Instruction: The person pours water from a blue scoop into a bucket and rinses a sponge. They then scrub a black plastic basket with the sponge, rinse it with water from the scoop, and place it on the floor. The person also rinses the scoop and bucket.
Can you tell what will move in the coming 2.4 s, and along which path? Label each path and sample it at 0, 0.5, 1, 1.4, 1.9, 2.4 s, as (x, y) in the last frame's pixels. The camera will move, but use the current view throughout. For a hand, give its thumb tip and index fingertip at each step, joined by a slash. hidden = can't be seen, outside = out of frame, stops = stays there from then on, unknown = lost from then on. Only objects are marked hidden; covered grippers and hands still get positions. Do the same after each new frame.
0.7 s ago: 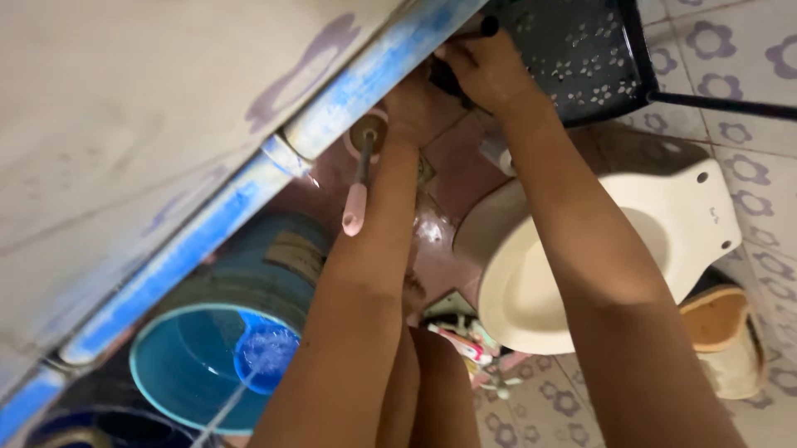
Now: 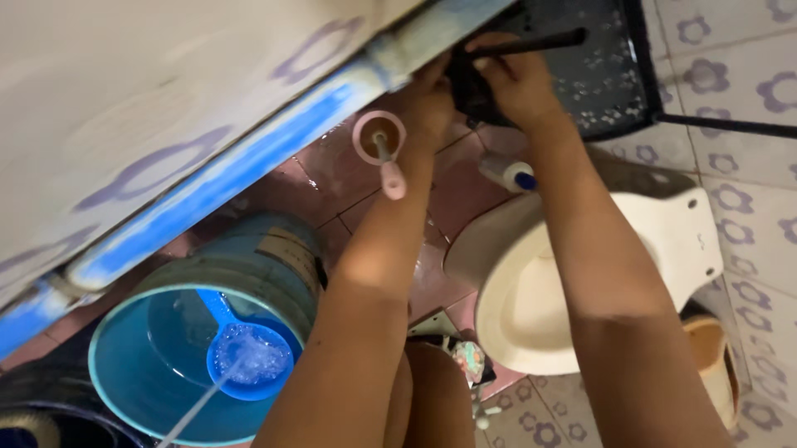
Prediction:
black plastic corner basket rack: (567, 72) (565, 78) (576, 67) (567, 79) (556, 107) (538, 134)
left hand: (443, 79)/(447, 60) (456, 81)/(462, 66) (461, 72)/(461, 43) (463, 72)/(438, 43) (509, 45)/(524, 8) (469, 143)/(468, 133)
right hand: (483, 62)/(477, 46) (486, 62)/(478, 57) (485, 55)/(476, 40) (507, 114)/(523, 84) (567, 170)/(586, 153) (533, 199)/(500, 201)

